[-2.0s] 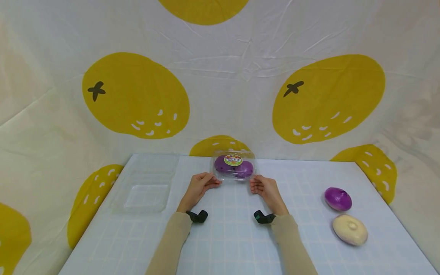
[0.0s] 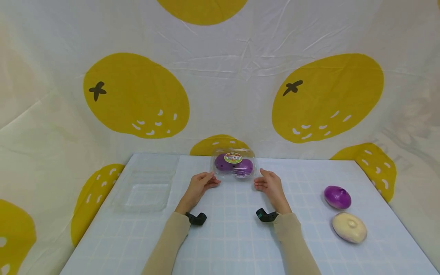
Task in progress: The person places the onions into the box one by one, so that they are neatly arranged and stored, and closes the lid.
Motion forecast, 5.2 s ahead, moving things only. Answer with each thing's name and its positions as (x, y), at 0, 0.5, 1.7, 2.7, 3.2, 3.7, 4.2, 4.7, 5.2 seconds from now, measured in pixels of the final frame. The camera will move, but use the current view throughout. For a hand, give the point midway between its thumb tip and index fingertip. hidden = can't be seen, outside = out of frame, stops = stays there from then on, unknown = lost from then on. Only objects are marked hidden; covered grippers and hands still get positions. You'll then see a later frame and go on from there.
unlabeled clear clamshell box: (148, 183) (148, 183) (148, 183) (149, 185) (153, 193) (161, 202) (169, 214) (182, 222) (196, 229)
left hand: (213, 177) (199, 187) (96, 198) (110, 204) (114, 213) (123, 228) (129, 243) (142, 255) (159, 260)
right hand: (261, 172) (264, 162) (176, 212) (165, 206) (171, 214) (185, 225) (199, 241) (222, 247) (243, 255)

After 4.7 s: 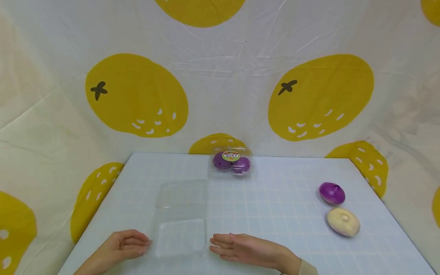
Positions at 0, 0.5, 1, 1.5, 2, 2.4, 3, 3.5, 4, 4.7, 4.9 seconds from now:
unlabeled clear clamshell box: (181, 217) (195, 223) (210, 221) (221, 218) (230, 216) stops
left hand: (142, 248) (158, 254) (177, 251) (190, 246) (198, 246) (201, 245) (201, 243) (201, 235) (207, 238) (207, 243) (207, 244)
right hand: (219, 239) (240, 246) (258, 248) (270, 239) (265, 239) (265, 238) (268, 233) (288, 219) (322, 207) (356, 207) (354, 209)

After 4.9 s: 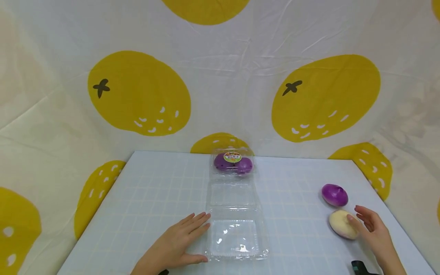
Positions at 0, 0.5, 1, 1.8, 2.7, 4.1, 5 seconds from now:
cream-colored onion: (345, 225) (346, 224) (346, 223) (336, 222) (322, 217) (289, 213) (249, 217)
right hand: (356, 212) (348, 216) (346, 216) (334, 214) (319, 212) (285, 210) (243, 216)

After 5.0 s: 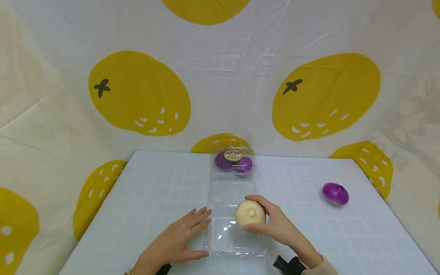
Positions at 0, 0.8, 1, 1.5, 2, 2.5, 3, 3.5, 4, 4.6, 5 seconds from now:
cream-colored onion: (250, 215) (225, 226) stops
right hand: (244, 214) (219, 226) (219, 227) (220, 224) (220, 225) (221, 228) (224, 231) (235, 225) (260, 205) (308, 177) (340, 170)

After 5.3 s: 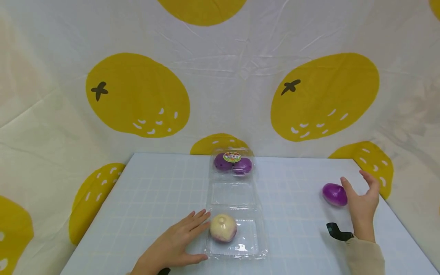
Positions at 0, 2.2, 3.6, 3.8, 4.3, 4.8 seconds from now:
purple onion: (335, 195) hidden (286, 200) (279, 208) (263, 216) (254, 229)

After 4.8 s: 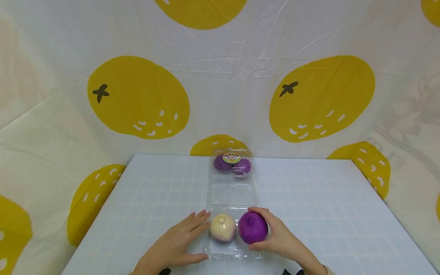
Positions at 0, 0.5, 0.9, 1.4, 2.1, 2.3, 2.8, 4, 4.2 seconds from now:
purple onion: (253, 228) (250, 236) (248, 238) stops
right hand: (248, 230) (244, 241) (241, 241) (241, 240) (252, 207) (261, 191) (263, 196) (257, 202) (257, 203)

